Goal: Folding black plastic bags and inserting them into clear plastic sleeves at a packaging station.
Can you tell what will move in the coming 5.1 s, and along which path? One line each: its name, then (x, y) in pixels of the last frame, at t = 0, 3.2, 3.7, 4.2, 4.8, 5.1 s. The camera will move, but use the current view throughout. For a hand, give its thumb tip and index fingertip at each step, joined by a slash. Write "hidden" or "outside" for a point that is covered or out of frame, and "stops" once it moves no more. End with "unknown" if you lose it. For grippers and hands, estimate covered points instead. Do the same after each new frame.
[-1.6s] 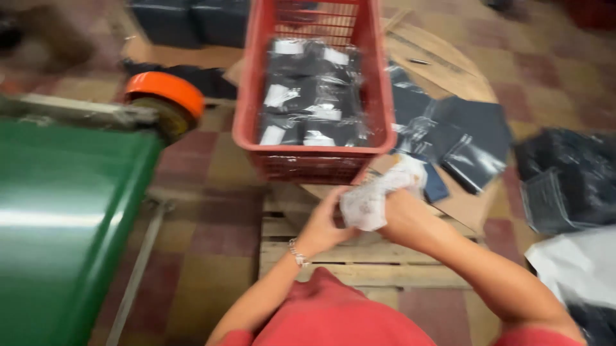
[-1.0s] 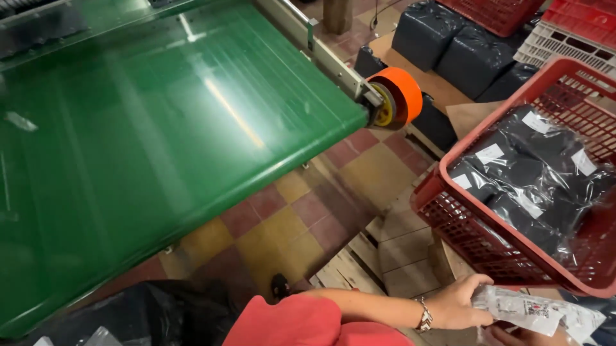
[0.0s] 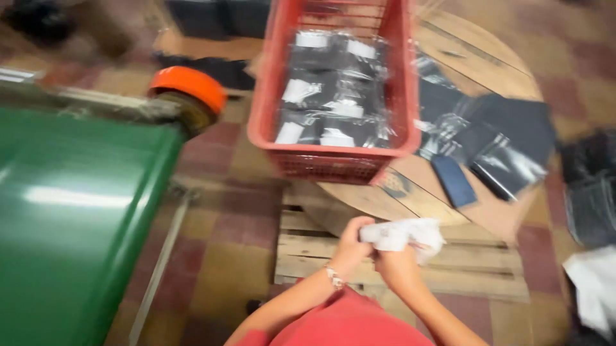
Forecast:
left hand: (369, 249)/(373, 222) outside outside outside outside outside
right hand: (377, 255)/(375, 240) outside unknown

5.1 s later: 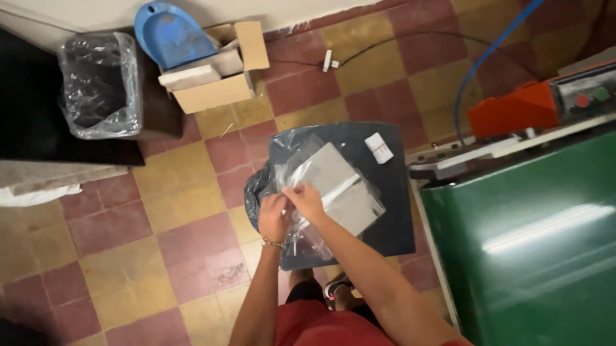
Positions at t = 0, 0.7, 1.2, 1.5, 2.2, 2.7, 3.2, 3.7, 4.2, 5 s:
black plastic bag: hidden hidden hidden hidden (567, 275) (567, 275) (567, 275) (578, 265) (560, 258) (544, 251)
clear plastic sleeve: (316, 200) (316, 199) (316, 199) (316, 198) (317, 198) (318, 198) (332, 184) stops
left hand: (291, 202)/(289, 204) (290, 193)/(289, 191) (286, 192)/(284, 190) (290, 188)/(288, 189) (290, 194)/(296, 185) (294, 191)/(294, 187) (294, 200)/(290, 198) (527, 297)/(531, 267) (512, 259)/(503, 244) (546, 251)/(527, 229)
right hand: (282, 188)/(292, 194) (289, 190)/(295, 190) (290, 195)/(292, 194) (292, 194)/(293, 193) (297, 190)/(298, 190) (301, 191)/(302, 191) (337, 226)/(343, 218) outside outside outside

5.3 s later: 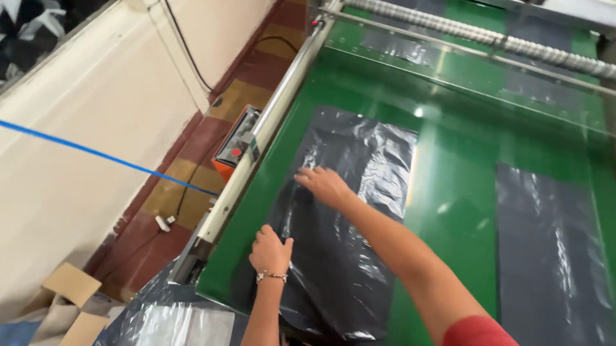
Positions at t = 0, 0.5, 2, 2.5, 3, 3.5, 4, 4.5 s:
black plastic bag: (339, 226) (347, 211) (342, 225) (331, 219) (327, 216) (322, 215) (326, 219) (334, 251)
left hand: (291, 240)/(271, 236) (282, 238)/(268, 234) (272, 223)/(268, 222) (291, 221)/(276, 198) (317, 279)/(315, 244) (318, 285)/(315, 248) outside/(317, 308) outside/(273, 336)
right hand: (312, 184)/(296, 177) (304, 170)/(292, 165) (301, 167)/(293, 156) (382, 220)/(392, 206) (369, 262)/(376, 269) (356, 257)/(379, 261) (350, 292)/(363, 284) outside/(380, 335)

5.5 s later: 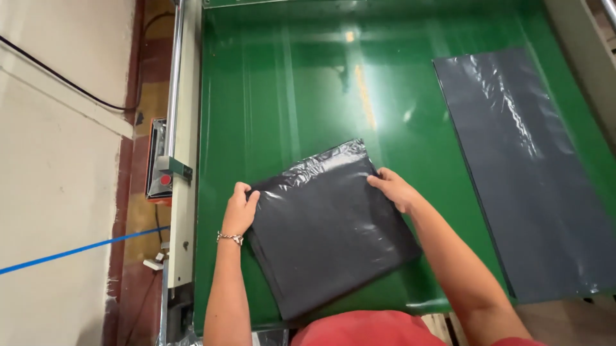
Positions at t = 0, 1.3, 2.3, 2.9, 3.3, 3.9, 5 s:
black plastic bag: (332, 231) (325, 256) (326, 255) (351, 270) (364, 248) (312, 242) (312, 242)
black plastic bag: (520, 173) (520, 173) (520, 173) (520, 173) (520, 173) (504, 181) (531, 215)
left hand: (258, 193)/(251, 191) (248, 247)/(296, 240) (324, 296)/(294, 255) (335, 281)/(341, 286) (341, 245)/(330, 249) (476, 318)/(480, 299) (547, 307)/(534, 300)
right hand: (364, 180)/(366, 181) (391, 252)/(383, 252) (356, 242)/(369, 205) (355, 311)/(350, 289) (387, 271)/(379, 268) (598, 255)/outside outside

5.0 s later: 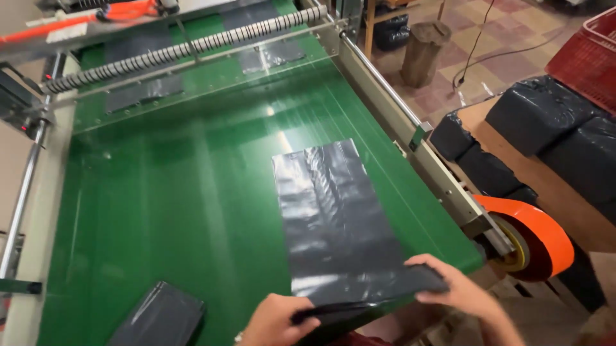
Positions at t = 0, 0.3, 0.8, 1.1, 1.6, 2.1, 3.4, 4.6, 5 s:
black plastic bag: (159, 319) (159, 319) (159, 319) (159, 319) (159, 319) (159, 319) (159, 319) (159, 319) (164, 340)
black plastic bag: (342, 235) (330, 229) (329, 214) (332, 214) (333, 218) (330, 239) (345, 254) (255, 305) (181, 333)
left hand: (316, 322)/(311, 319) (268, 206)/(273, 210) (279, 210)/(275, 215) (309, 213)/(302, 201) (311, 205)/(319, 200) (276, 222)/(270, 222) (305, 232)/(328, 261) (204, 308)/(190, 303) (138, 312)/(131, 311)
right hand: (417, 300)/(406, 270) (371, 200)/(375, 191) (351, 169)/(357, 165) (346, 178)/(348, 154) (346, 174)/(342, 166) (379, 251)/(373, 242) (358, 283)/(354, 280) (260, 296)/(258, 281) (175, 332)/(184, 312)

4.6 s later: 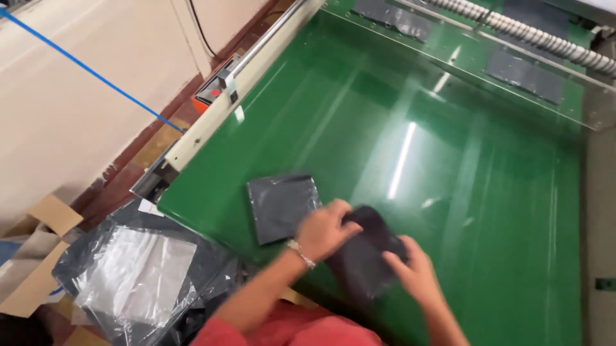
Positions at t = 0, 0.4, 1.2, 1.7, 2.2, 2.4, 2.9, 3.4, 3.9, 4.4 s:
black plastic bag: (283, 207) (280, 208) (285, 219) (292, 224) (291, 233) (293, 249) (381, 296) (377, 298) (368, 277) (345, 266)
black plastic bag: (366, 255) (285, 212) (279, 214) (287, 221) (286, 230) (291, 245) (385, 297) (383, 299) (375, 277) (354, 266)
clear plastic sleeve: (130, 274) (130, 274) (130, 274) (130, 276) (120, 272) (85, 238) (355, 180) (359, 194) stops
left hand: (361, 227)/(347, 212) (293, 177)/(283, 170) (271, 202)/(262, 183) (172, 284)/(162, 273) (108, 280)/(117, 281) (90, 237)/(95, 246) (353, 226)/(348, 223) (355, 241)/(351, 232) (372, 232)/(371, 225) (374, 228)/(373, 226)
right hand: (385, 255)/(389, 243) (304, 214)/(316, 207) (302, 217)/(302, 208) (296, 217)/(298, 210) (297, 224)/(300, 219) (305, 237)/(308, 228) (406, 300)/(406, 287) (405, 302)/(405, 289) (391, 283)/(395, 276) (364, 265)/(373, 251)

